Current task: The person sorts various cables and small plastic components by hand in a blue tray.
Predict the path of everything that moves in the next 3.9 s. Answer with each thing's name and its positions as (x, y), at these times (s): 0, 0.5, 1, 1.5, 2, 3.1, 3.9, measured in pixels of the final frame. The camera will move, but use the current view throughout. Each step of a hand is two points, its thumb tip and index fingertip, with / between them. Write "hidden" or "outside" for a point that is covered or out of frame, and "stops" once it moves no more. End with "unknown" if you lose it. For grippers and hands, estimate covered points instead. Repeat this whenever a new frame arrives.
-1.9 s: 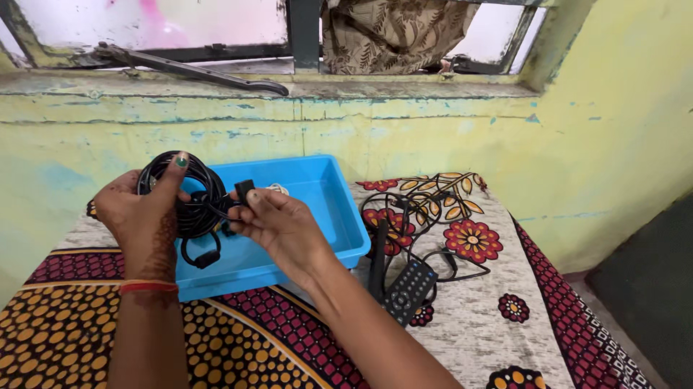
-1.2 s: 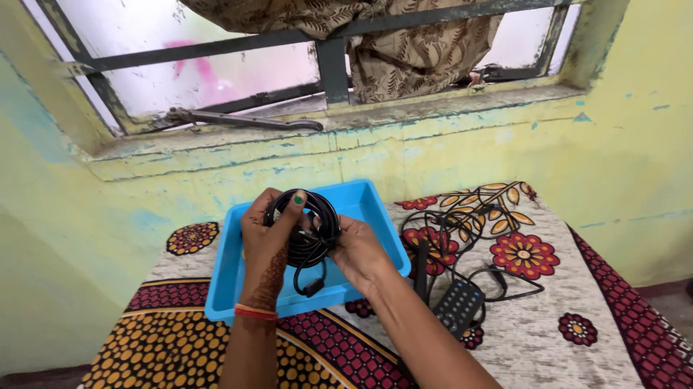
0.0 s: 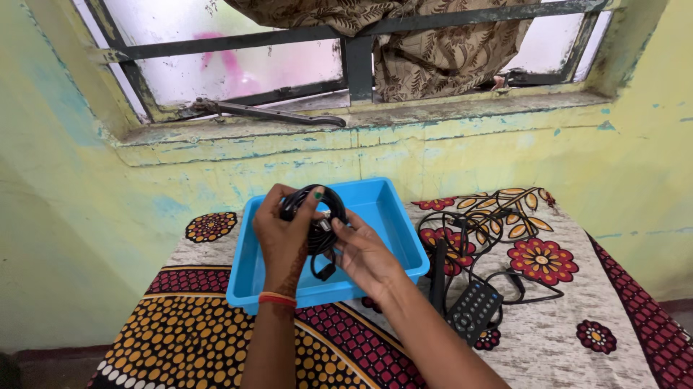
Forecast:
thick black coiled cable: (315, 219) (327, 222) (320, 227) (316, 223) (315, 226) (293, 218) (284, 217)
left hand: (319, 191)/(306, 202) (322, 187)/(317, 201) (331, 198)/(316, 208) (319, 193)/(307, 207) (313, 193)/(308, 204) (282, 184)/(283, 201) (284, 191)/(278, 199)
right hand: (336, 221)/(326, 210) (360, 221)/(341, 213) (334, 224)/(334, 221) (337, 220)/(325, 228) (329, 225)/(319, 235) (331, 223)/(326, 231) (353, 230)/(351, 242)

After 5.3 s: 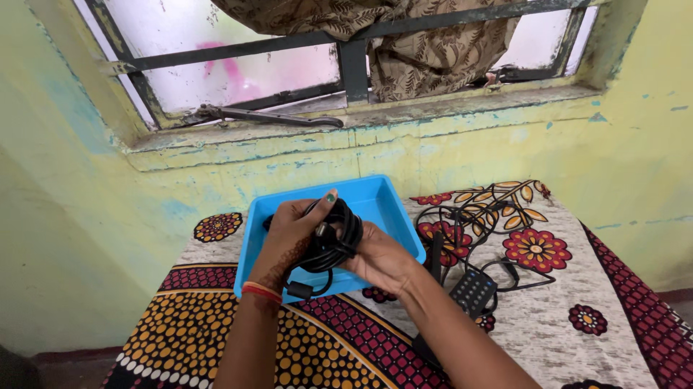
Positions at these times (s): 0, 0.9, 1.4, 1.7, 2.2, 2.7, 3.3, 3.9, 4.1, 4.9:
thick black coiled cable: (330, 236) (331, 232) (321, 229) (330, 231) (311, 221) (297, 223) (333, 224) (329, 239) (327, 239) (297, 216)
left hand: (333, 195)/(336, 221) (333, 193)/(321, 223) (301, 190)/(308, 213) (311, 196)/(320, 218) (304, 197)/(296, 205) (288, 198)/(287, 221) (308, 197)/(320, 210) (322, 206)/(314, 229) (305, 206)/(319, 217) (286, 193)/(279, 208)
right hand: (343, 234)/(330, 227) (346, 230)/(331, 223) (335, 212)/(318, 228) (345, 208)/(329, 216) (334, 218)/(343, 209) (332, 245)/(331, 256) (328, 222)/(345, 200) (326, 246)/(325, 235) (327, 242)/(331, 231) (367, 207)/(360, 218)

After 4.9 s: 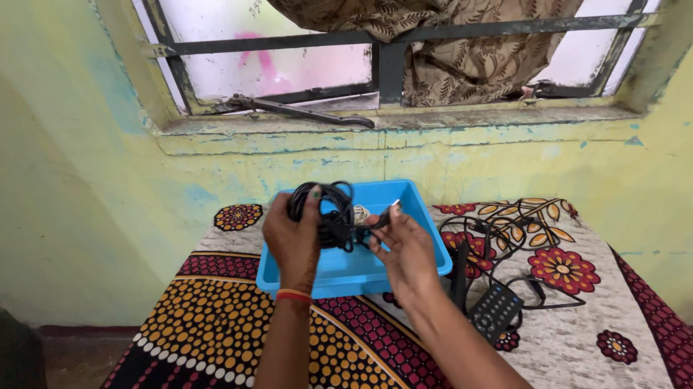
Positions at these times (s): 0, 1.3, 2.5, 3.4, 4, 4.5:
thick black coiled cable: (324, 214) (347, 219) (358, 226) (386, 217) (395, 219) (387, 215)
left hand: (315, 190)/(306, 205) (341, 194)/(331, 210) (348, 197)/(347, 214) (380, 208)/(371, 213) (383, 220)/(376, 217) (372, 206)/(366, 189)
right hand: (394, 211)/(386, 222) (372, 210)/(346, 222) (376, 205)/(347, 215) (387, 206)/(401, 200) (396, 213)/(401, 202) (390, 213)/(392, 205)

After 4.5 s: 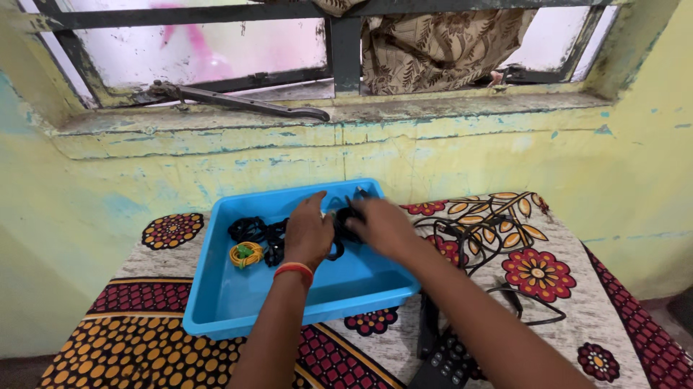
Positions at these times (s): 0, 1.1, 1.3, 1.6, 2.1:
left hand: (331, 212)/(324, 192) (335, 202)/(330, 188) (339, 207)/(334, 191) (331, 194)/(327, 188) (420, 213)/(413, 198)
right hand: (353, 219)/(354, 210) (370, 212)/(372, 200) (382, 204)/(379, 197) (380, 203)/(376, 202) (432, 223)/(442, 212)

